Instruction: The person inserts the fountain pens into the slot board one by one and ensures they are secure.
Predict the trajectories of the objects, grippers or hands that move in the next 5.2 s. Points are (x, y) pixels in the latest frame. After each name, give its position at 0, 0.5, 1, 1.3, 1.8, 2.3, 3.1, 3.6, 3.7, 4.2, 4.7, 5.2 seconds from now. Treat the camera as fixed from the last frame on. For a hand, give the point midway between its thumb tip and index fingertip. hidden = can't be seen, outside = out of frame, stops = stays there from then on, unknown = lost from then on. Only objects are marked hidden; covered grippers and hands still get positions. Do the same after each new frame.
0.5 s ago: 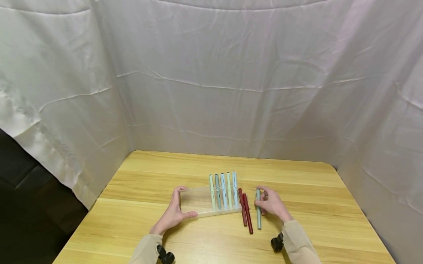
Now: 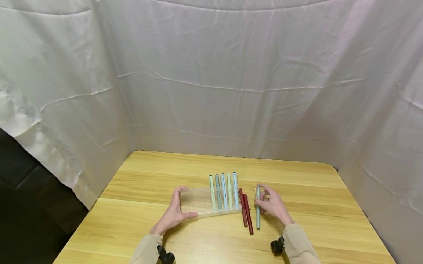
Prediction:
gray-green fountain pen: (258, 208) (254, 202) (247, 197) (242, 194) (232, 191) (224, 192) (214, 192) (211, 194) (211, 194) (210, 196) stops
right hand: (258, 192) (254, 187) (248, 183) (244, 180) (234, 179) (225, 180) (215, 183) (212, 187) (212, 187) (210, 188) stops

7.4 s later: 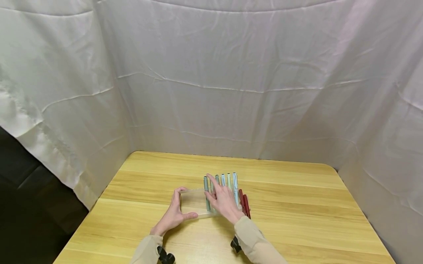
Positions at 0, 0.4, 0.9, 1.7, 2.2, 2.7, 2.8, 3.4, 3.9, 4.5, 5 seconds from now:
dark red fountain pen: (247, 207) (247, 207) (247, 207) (247, 207) (247, 207) (248, 215) (248, 215) (249, 214) (255, 216) (259, 215) (260, 212)
right hand: (208, 183) (224, 186) (257, 188) (256, 195) (254, 195) (253, 195) (253, 196) (253, 197) (252, 201) (254, 203) (256, 199)

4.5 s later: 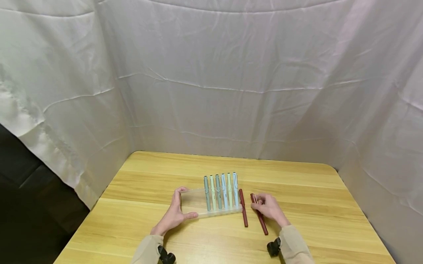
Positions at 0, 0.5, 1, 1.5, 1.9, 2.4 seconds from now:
dark red fountain pen: (259, 214) (260, 211) (257, 209) (251, 203) (246, 200) (233, 196)
right hand: (254, 202) (256, 199) (257, 192) (253, 190) (247, 189) (236, 187)

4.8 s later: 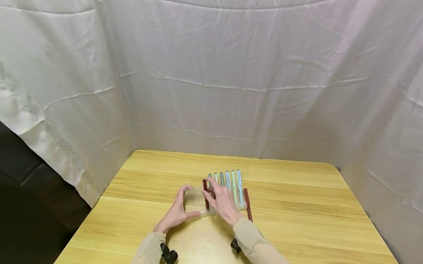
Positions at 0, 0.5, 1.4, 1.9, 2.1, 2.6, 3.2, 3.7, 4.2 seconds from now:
clear plastic slot board: (204, 202) (203, 202) (204, 203) (204, 203) (204, 203) (215, 201) stops
right hand: (205, 185) (204, 182) (205, 183) (205, 183) (205, 183) (232, 186) (253, 194) stops

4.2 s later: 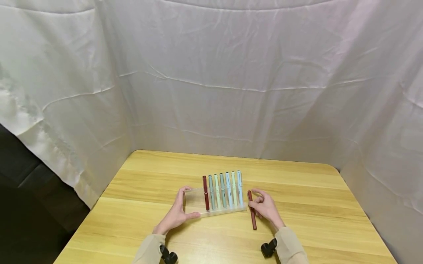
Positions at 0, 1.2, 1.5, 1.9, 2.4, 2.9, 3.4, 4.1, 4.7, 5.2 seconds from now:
dark red fountain pen: (252, 210) (254, 214) (255, 215) (255, 215) (254, 214) (253, 210) (250, 206) (240, 202) (225, 202) (212, 199)
right hand: (251, 196) (250, 198) (250, 199) (251, 199) (251, 197) (251, 191) (249, 187) (237, 183) (224, 184) (215, 185)

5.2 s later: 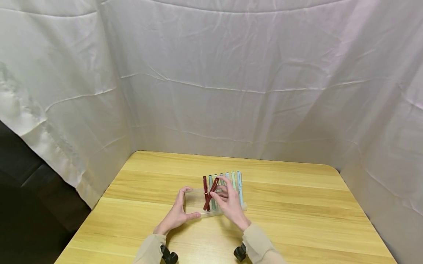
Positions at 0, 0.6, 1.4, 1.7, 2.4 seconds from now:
dark red fountain pen: (211, 194) (205, 197) (202, 198) stops
clear plastic slot board: (213, 202) (199, 202) stops
right hand: (215, 185) (206, 190) (202, 190) (201, 189) (200, 185)

